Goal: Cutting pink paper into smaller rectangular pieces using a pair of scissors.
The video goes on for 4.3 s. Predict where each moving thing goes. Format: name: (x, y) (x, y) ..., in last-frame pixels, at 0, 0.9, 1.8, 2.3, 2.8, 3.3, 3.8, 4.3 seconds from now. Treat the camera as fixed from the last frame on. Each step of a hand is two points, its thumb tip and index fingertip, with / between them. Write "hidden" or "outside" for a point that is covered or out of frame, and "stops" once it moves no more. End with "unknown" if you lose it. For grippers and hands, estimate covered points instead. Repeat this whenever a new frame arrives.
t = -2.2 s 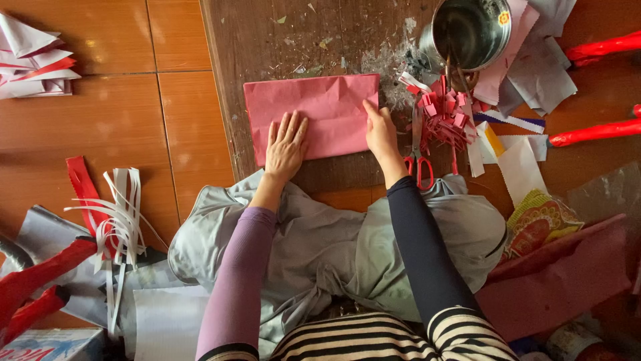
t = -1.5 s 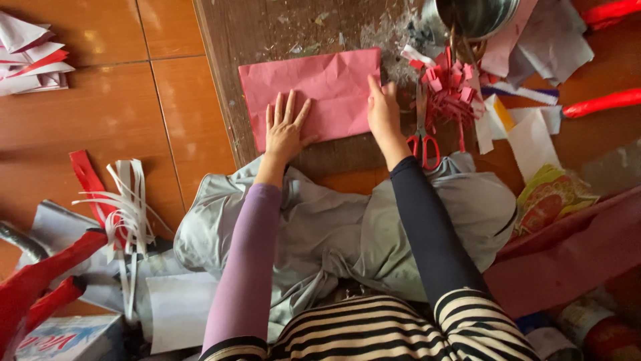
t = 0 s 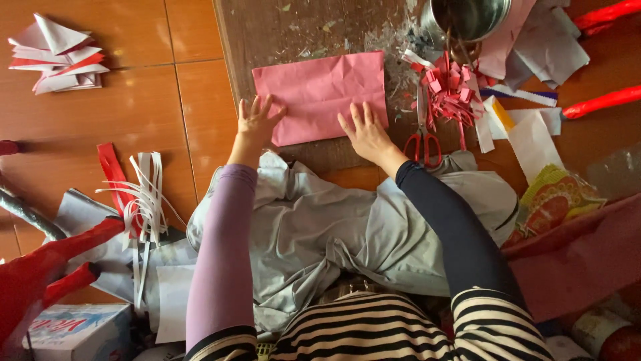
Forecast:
folded pink paper: (319, 98) (325, 110) (323, 111) (327, 109) (325, 110) (326, 105) (304, 111) (298, 109)
left hand: (280, 158)/(289, 105) (271, 104)/(268, 112) (269, 99)/(265, 112) (280, 97)/(278, 84) (325, 118)/(318, 90) (323, 114)/(320, 88) (271, 131)/(255, 97) (253, 134)/(258, 91)
right hand: (352, 134)/(339, 113) (376, 104)/(382, 100) (373, 110)/(373, 95) (373, 110)/(373, 94) (373, 111)/(373, 92) (331, 103)/(329, 83) (326, 115)/(345, 86) (332, 116)/(350, 85)

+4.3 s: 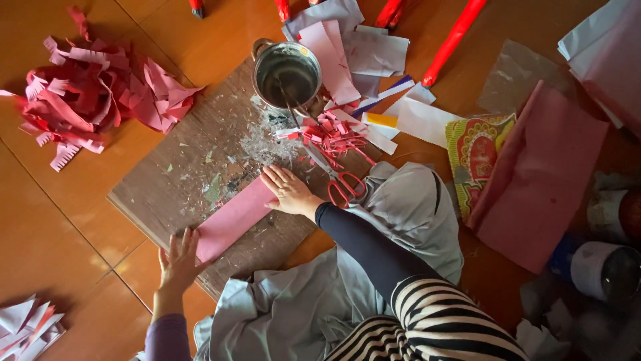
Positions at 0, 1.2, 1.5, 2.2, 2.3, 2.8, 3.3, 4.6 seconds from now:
folded pink paper: (235, 218) (236, 224) (249, 236) (188, 250) (203, 244) (180, 274) (181, 280) (196, 259)
red-handled scissors: (334, 173) (334, 173) (334, 173) (334, 173) (334, 173) (327, 170) (321, 160) (248, 276)
left hand: (215, 261)/(198, 227) (239, 210)/(245, 206) (222, 240)/(229, 230) (227, 255)/(237, 236) (236, 252)/(244, 234) (197, 267)/(205, 254) (199, 266)/(208, 258) (201, 262)/(204, 252)
right hand: (264, 204)/(261, 172) (257, 206)/(250, 195) (266, 214)/(264, 214) (229, 239)/(228, 229) (237, 236)/(246, 231) (335, 173)/(332, 156) (331, 166)/(321, 144) (258, 275)/(264, 269)

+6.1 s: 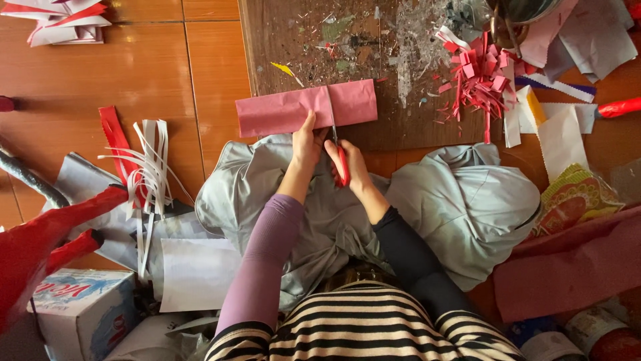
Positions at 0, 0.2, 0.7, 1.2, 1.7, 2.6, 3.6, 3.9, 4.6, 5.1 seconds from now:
folded pink paper: (306, 108) (307, 108) (301, 114) (328, 112) (328, 101) (339, 102) (298, 106) (302, 115) (324, 128) (365, 127)
red-handled scissors: (337, 143) (337, 141) (337, 144) (393, 129) (354, 171) (347, 149) (362, 188) (365, 202) (366, 184) (404, 179)
left hand: (311, 111)/(314, 109) (312, 112)/(317, 112) (306, 115)/(311, 112) (302, 115)/(301, 108) (303, 114)/(302, 106) (320, 110)/(318, 103) (299, 115)/(298, 103) (301, 124)/(304, 109) (324, 138)/(324, 124) (365, 135)/(367, 124)
right hand: (327, 142)/(331, 154) (326, 140)/(333, 153) (325, 145)/(328, 147) (369, 136)/(379, 128) (344, 176)/(350, 167) (336, 151)/(340, 157) (367, 196)/(356, 188) (364, 216)/(358, 200) (355, 194)/(366, 180) (386, 182)/(389, 181)

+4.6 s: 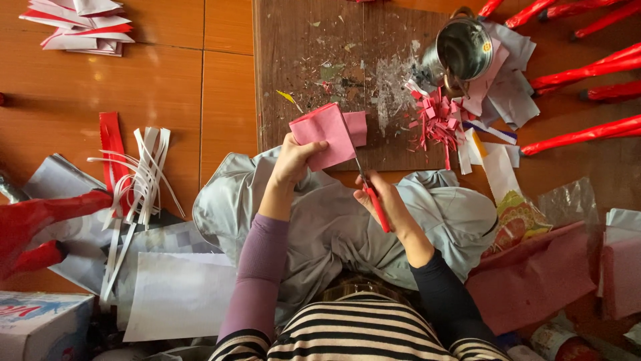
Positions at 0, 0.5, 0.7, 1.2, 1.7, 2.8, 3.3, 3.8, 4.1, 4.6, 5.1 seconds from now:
folded pink paper: (324, 135) (359, 137) (383, 142) (389, 129) (377, 160) (353, 175) (360, 183) (366, 181) (376, 186) (369, 173) (332, 118)
red-handled scissors: (365, 180) (389, 177) (403, 173) (406, 161) (422, 167) (422, 240) (402, 225) (434, 193) (416, 170) (411, 158) (361, 199)
left hand: (324, 143)/(324, 133) (359, 143)/(360, 135) (383, 147)/(385, 137) (388, 133)/(385, 132) (368, 165)/(369, 159) (343, 169)/(347, 130) (353, 181)/(361, 157) (356, 181)/(369, 149) (370, 188)/(382, 153) (363, 183)/(360, 164) (326, 135)/(326, 128)
right hand: (353, 193)/(361, 182) (378, 184)/(380, 185) (393, 175)/(392, 181) (398, 160)/(397, 167) (396, 171)/(410, 161) (449, 252)/(403, 248) (422, 243)/(386, 238) (429, 214)/(411, 197) (386, 188)/(403, 166) (381, 179)/(399, 163) (355, 214)/(346, 195)

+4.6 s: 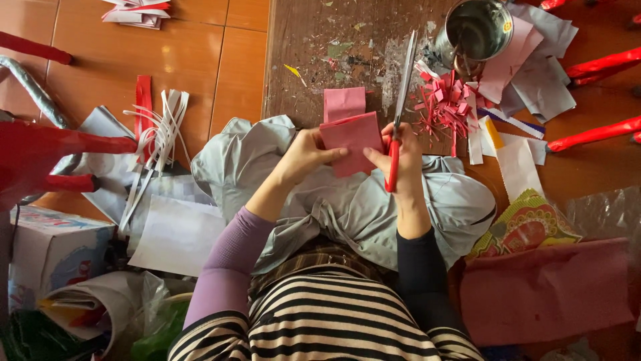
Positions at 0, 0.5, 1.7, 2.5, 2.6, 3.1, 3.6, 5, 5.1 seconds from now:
folded pink paper: (353, 143) (317, 85) (327, 94) (323, 107) (323, 108) (322, 109) (321, 113) (306, 122) (298, 118)
red-handled scissors: (396, 132) (345, 170) (338, 157) (327, 137) (328, 137) (325, 136) (324, 129) (324, 143) (331, 159)
left hand: (344, 151)/(346, 134) (310, 100)/(312, 95) (321, 105)/(324, 101) (312, 97)/(311, 84) (313, 99)/(310, 85) (312, 96)/(310, 85) (315, 102)/(313, 92) (300, 106)/(300, 101) (289, 105)/(289, 99)
right hand: (364, 150)/(383, 136) (336, 182)/(334, 166) (326, 163)/(329, 165) (320, 141)/(321, 149) (319, 139)/(319, 147) (316, 138)/(318, 144) (316, 134)/(318, 141) (316, 148)/(323, 146) (324, 168)/(333, 162)

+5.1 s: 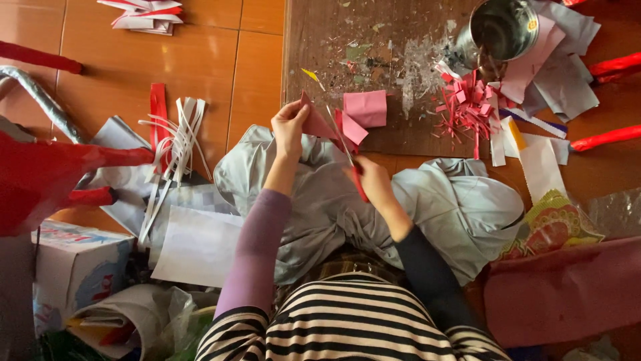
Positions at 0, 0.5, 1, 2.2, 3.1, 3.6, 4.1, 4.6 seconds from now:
folded pink paper: (316, 120) (364, 169) (370, 176) (383, 195) (379, 190) (368, 163) (371, 170) (372, 171)
red-handled scissors: (351, 160) (395, 168) (412, 174) (436, 182) (412, 166) (384, 198) (380, 194) (378, 194)
left hand: (308, 107)/(306, 101) (369, 165)/(371, 149) (366, 178)/(368, 172) (354, 201)/(376, 200) (378, 188)/(376, 186) (367, 163)/(367, 161) (372, 167)/(371, 165) (374, 165)/(374, 165)
right hand: (345, 169)/(352, 163) (372, 188)/(384, 167) (389, 189)/(400, 172) (420, 199)/(420, 170) (384, 182)/(402, 162) (372, 211)/(372, 193) (369, 201)/(372, 196) (366, 200)/(364, 188)

